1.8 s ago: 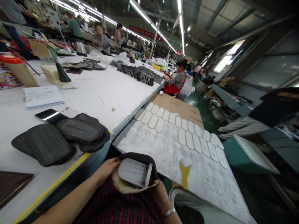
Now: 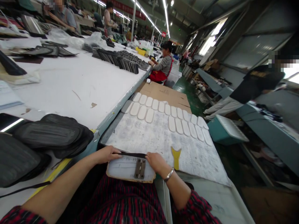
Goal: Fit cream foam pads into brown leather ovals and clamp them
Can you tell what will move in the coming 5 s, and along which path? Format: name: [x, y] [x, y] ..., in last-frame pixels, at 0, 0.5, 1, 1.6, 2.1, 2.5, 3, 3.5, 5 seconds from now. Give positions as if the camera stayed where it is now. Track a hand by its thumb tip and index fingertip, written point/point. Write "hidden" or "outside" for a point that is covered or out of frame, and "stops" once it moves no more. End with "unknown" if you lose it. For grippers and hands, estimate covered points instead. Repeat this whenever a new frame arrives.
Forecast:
left hand: [121, 157]/[120, 161] [124, 156]/[125, 156] [110, 165]/[105, 173] [111, 160]/[108, 165] [113, 164]/[107, 168] unknown
right hand: [146, 157]/[147, 159] [152, 163]/[154, 165] [155, 173]/[152, 177] [156, 170]/[154, 178] [154, 173]/[155, 179] [157, 168]/[156, 176] [156, 167]/[156, 175] [158, 164]/[155, 176] [155, 168]/[156, 176]

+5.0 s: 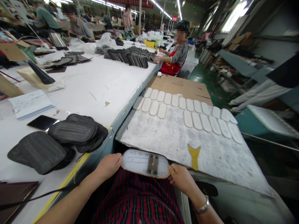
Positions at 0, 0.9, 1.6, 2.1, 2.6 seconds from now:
left hand: [122, 157]/[119, 165] [130, 149]/[125, 154] [128, 164]/[119, 175] [128, 165]/[121, 174] [141, 187]/[140, 184]
right hand: [169, 167]/[170, 176] [165, 160]/[170, 164] [165, 172]/[168, 187] [166, 179]/[167, 185] [163, 171]/[166, 186]

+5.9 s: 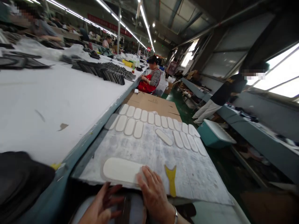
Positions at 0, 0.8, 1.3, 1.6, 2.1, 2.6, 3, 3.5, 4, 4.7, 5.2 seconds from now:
brown leather sleeve: [110, 208] outside outside outside outside [107, 220] [107, 220] [109, 220] [109, 220] outside [109, 222]
cream oval foam pad: [125, 171] [127, 216] [109, 222] [108, 223] outside [109, 218] [109, 218] [110, 218] [110, 219] outside [108, 221]
left hand: [108, 197]/[112, 183] outside [83, 220]/[84, 204] [83, 221]/[84, 204] outside/[86, 203] outside/[133, 215] outside/[134, 214] outside/[134, 216] outside/[134, 216] outside/[79, 217] [78, 217]/[73, 219]
right hand: [145, 186]/[136, 176] outside/[147, 202] outside/[131, 201] outside/[127, 203] outside/[126, 204] [151, 218]/[144, 193] [167, 213]/[163, 204] [149, 212]/[149, 219] [148, 212]/[148, 218] [140, 213]/[145, 219] [140, 213]/[145, 219]

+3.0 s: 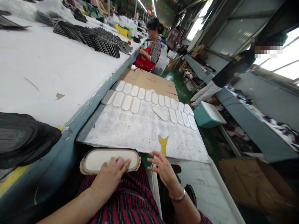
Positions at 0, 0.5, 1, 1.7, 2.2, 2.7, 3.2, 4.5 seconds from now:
cream oval foam pad: [111, 161] [112, 160] [112, 161] [111, 164] [111, 162] [112, 162] [113, 166] [112, 166]
left hand: [119, 177]/[130, 160] [120, 181]/[130, 161] [125, 183]/[131, 161] [84, 161]/[88, 157] [87, 158]/[83, 160] [104, 153]/[111, 145] [113, 159]/[123, 154] [105, 164]/[110, 154]
right hand: [155, 157]/[153, 153] [142, 159]/[142, 164] [141, 159]/[142, 164] [135, 159]/[139, 164] [135, 159]/[139, 164] [137, 145]/[130, 151] [125, 151]/[119, 156] [121, 152]/[114, 154]

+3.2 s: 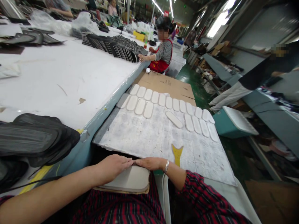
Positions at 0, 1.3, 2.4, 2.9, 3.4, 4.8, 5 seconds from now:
brown leather sleeve: [122, 177] [121, 178] [123, 175] [122, 177] [122, 175] [117, 174] [118, 172]
cream oval foam pad: [124, 178] [122, 178] [123, 173] [123, 174] [123, 173] [116, 171] [117, 169]
left hand: [124, 169]/[135, 165] [116, 174]/[122, 164] [127, 192]/[137, 185] [132, 194]/[137, 187] [133, 187]/[137, 186] [101, 185]/[93, 159] [99, 182]/[97, 159]
right hand: [136, 163]/[130, 166] [133, 164]/[125, 163] [143, 198]/[142, 191] [141, 192]/[142, 195] [140, 187]/[142, 189] [113, 188]/[119, 153] [107, 187]/[115, 153]

